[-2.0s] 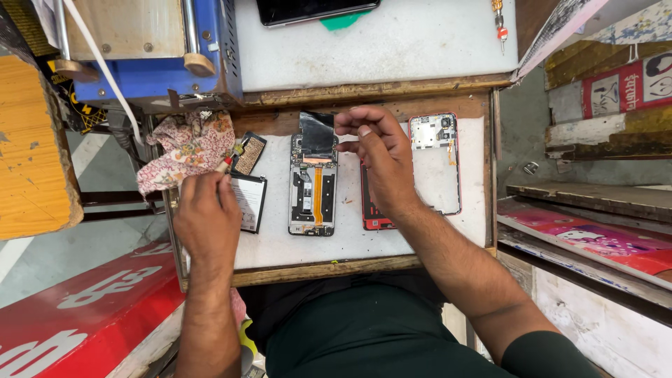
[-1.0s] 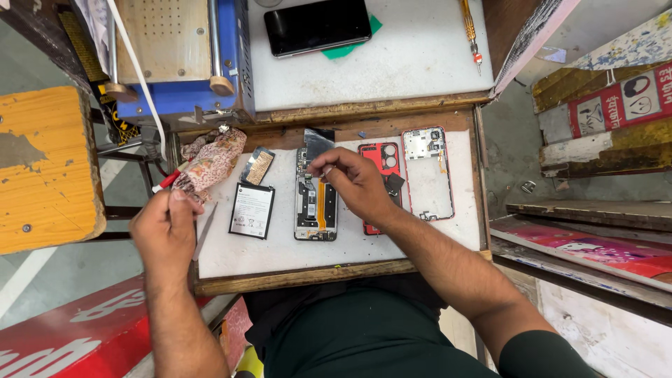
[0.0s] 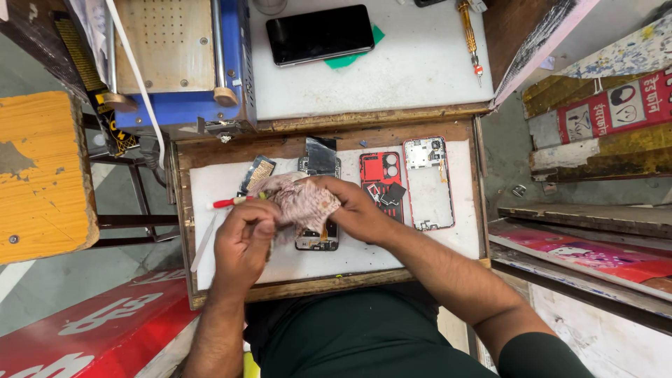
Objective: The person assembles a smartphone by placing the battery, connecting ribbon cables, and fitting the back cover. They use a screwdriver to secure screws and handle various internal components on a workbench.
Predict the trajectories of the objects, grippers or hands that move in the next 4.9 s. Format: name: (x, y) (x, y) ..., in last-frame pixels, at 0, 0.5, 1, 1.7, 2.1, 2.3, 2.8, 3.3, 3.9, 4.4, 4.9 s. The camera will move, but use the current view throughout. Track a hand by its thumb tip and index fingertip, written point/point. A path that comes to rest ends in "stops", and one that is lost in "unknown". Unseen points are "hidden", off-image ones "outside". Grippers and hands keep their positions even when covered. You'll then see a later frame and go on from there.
floral cloth rag: (297, 201) (302, 223) (374, 191) (451, 78) (508, 40) (489, 71) stops
red-handled screwdriver: (231, 202) (272, 213) (274, 226) (245, 214) (253, 226) (243, 220) stops
phone battery with white label: (276, 228) (276, 228) (276, 228) (276, 228) (276, 228) (276, 228) (276, 228) (268, 233) (265, 245) (274, 231) (322, 209)
left hand: (271, 221)/(272, 218) (279, 226)/(264, 196) (255, 210)/(260, 194) (235, 197)/(231, 194) (239, 206)/(230, 197) (290, 235)/(263, 213) (282, 239)/(249, 205) (273, 234)/(238, 204) (254, 236)/(249, 236) (250, 229)/(256, 217) (309, 232)/(313, 236)
right hand: (315, 206)/(300, 191) (316, 213)/(310, 203) (414, 159)/(416, 160) (433, 83)/(441, 53) (473, 63)/(463, 22) (466, 91)/(462, 54) (335, 206)/(325, 175) (324, 217)/(318, 178) (324, 215)/(324, 190) (325, 213)/(321, 192) (335, 210)/(337, 218)

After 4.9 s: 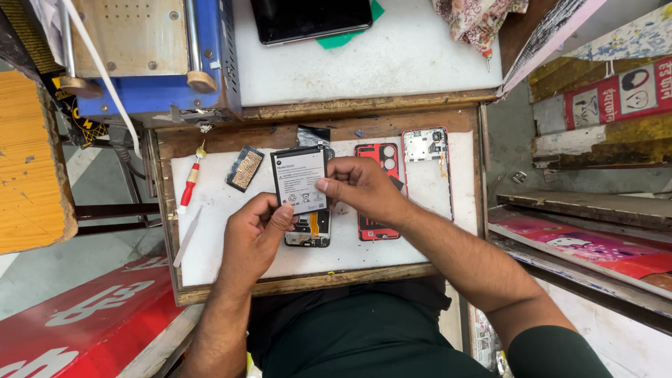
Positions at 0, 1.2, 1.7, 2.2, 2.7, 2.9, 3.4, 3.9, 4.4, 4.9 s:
phone battery with white label: (300, 181) (288, 196) (280, 205) (296, 223) (297, 226) (297, 227) (294, 226) (290, 225) (285, 216) (285, 216)
left hand: (291, 207)/(297, 211) (273, 220)/(271, 224) (271, 223)/(268, 225) (279, 235)/(277, 239) (285, 235)/(281, 239) (288, 235)/(280, 244) (294, 229)/(275, 233) (301, 231)/(277, 230) (303, 230)/(281, 229) (304, 228)/(282, 225)
right hand: (320, 184)/(323, 193) (311, 199)/(312, 205) (306, 207)/(306, 212) (327, 174)/(319, 161) (322, 192)/(314, 177) (321, 199)/(313, 177) (317, 207)/(308, 174) (318, 189)/(312, 178) stops

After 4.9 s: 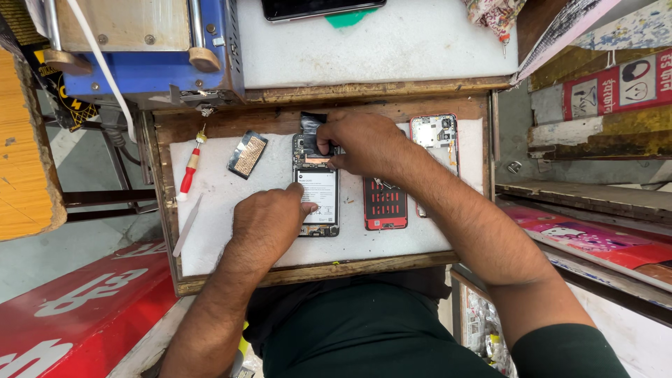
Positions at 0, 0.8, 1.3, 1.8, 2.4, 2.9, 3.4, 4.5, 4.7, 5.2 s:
small black square flap piece: (403, 169) (403, 169) (403, 169) (403, 169) (388, 165) (362, 147) (362, 147) (363, 154) (362, 154) (357, 152)
left hand: (316, 210)/(292, 207) (317, 207)/(295, 203) (347, 226)/(329, 223) outside (379, 184)/(373, 170) (352, 154)/(356, 149) (360, 151)/(363, 156) (354, 148)/(368, 155) (354, 150)/(369, 157) (349, 150)/(366, 155)
right hand: (333, 170)/(329, 154) (336, 165)/(330, 149) (350, 142)/(339, 134) (437, 79)/(437, 77) (411, 87)/(410, 84) (369, 135)/(366, 128) (362, 140)/(368, 142) (364, 140)/(369, 139) stops

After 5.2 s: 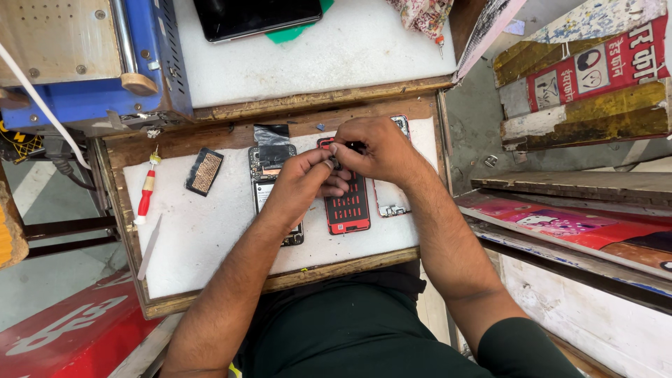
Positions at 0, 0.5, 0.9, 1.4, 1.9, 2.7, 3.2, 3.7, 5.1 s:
small black square flap piece: (335, 162) (331, 159) (331, 157) (335, 153) (329, 146) (243, 216) (258, 224) (257, 225) hidden
left hand: (328, 161)/(344, 164) (331, 169)/(344, 163) (336, 166)/(345, 163) (333, 167)/(346, 163) (326, 193)/(340, 185) (245, 232)/(238, 224) (266, 244)/(260, 236) (258, 249)/(259, 242) (289, 245)/(260, 205)
right hand: (337, 150)/(341, 146) (335, 147)/(340, 145) (335, 147)/(339, 144) (339, 140)/(345, 140) (337, 133)/(338, 136) (288, 186)/(286, 182) (287, 189)/(286, 184) (284, 194)/(284, 188) (369, 96)/(365, 99)

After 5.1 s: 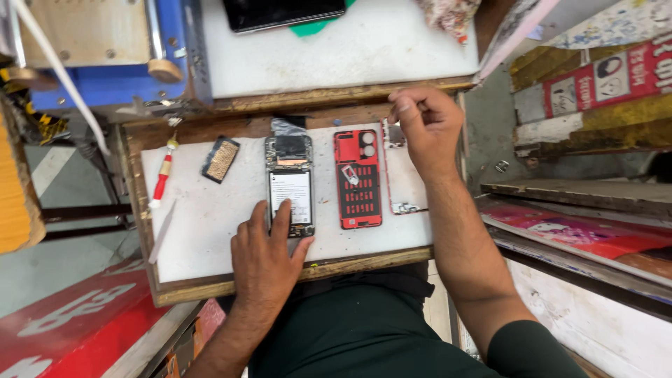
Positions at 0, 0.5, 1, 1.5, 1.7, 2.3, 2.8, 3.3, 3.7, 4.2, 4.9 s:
opened smartphone body: (290, 187) (290, 187) (290, 187) (290, 187) (290, 187) (290, 187) (290, 187) (290, 187) (290, 187) (290, 187) (303, 189)
red-edged phone midframe: (407, 166) (407, 166) (407, 166) (407, 166) (407, 166) (414, 169) (405, 167) (330, 197) (318, 202) (209, 188) (218, 190)
left hand: (311, 243)/(285, 201) (279, 173)/(267, 144) (282, 144)/(273, 111) (289, 150)/(283, 120) (292, 153)/(290, 131) (288, 151)/(278, 116) (295, 192)/(299, 170) (284, 216)/(296, 202) (285, 215)/(325, 203) (240, 222)/(205, 194) (307, 235)/(307, 198)
right hand: (402, 98)/(396, 100) (464, 65)/(452, 68) (438, 68)/(429, 72) (428, 77)/(423, 79) (405, 115)/(410, 99) (400, 132)/(402, 109) (419, 114)/(420, 94) (349, 141)/(359, 139) (346, 149)/(354, 146) (309, 215)/(291, 178) (328, 171)/(327, 155)

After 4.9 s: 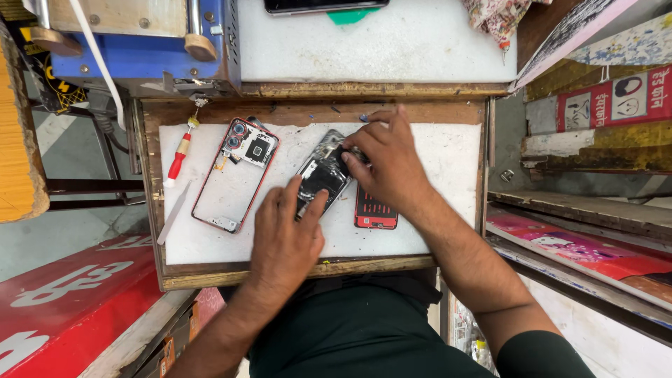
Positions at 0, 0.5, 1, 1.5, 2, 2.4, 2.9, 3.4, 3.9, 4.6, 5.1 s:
opened smartphone body: (319, 178) (308, 179) (313, 176) (311, 176) (311, 176) (316, 167) (293, 183) (294, 183) (292, 185) stops
red-edged phone midframe: (235, 175) (235, 175) (235, 175) (254, 176) (324, 119) (324, 108) (292, 135) (281, 148) (276, 152) (273, 157) (272, 158)
left hand: (316, 226)/(321, 188) (317, 223)/(307, 182) (273, 219)/(251, 177) (257, 217)/(221, 168) (269, 192)/(258, 151) (316, 201)/(314, 159) (285, 218)/(290, 177) (290, 169)/(292, 148) (284, 170)/(290, 161) (286, 178)/(290, 169) (283, 185)/(291, 172)
right hand: (344, 162)/(344, 146) (339, 174)/(337, 160) (326, 197)/(315, 173) (320, 197)/(306, 181) (367, 134)/(367, 114) (368, 124)/(377, 98) (342, 145)/(345, 119) (329, 151)/(327, 130) (324, 157)/(324, 142) (320, 163)/(318, 147) (322, 166)/(315, 151)

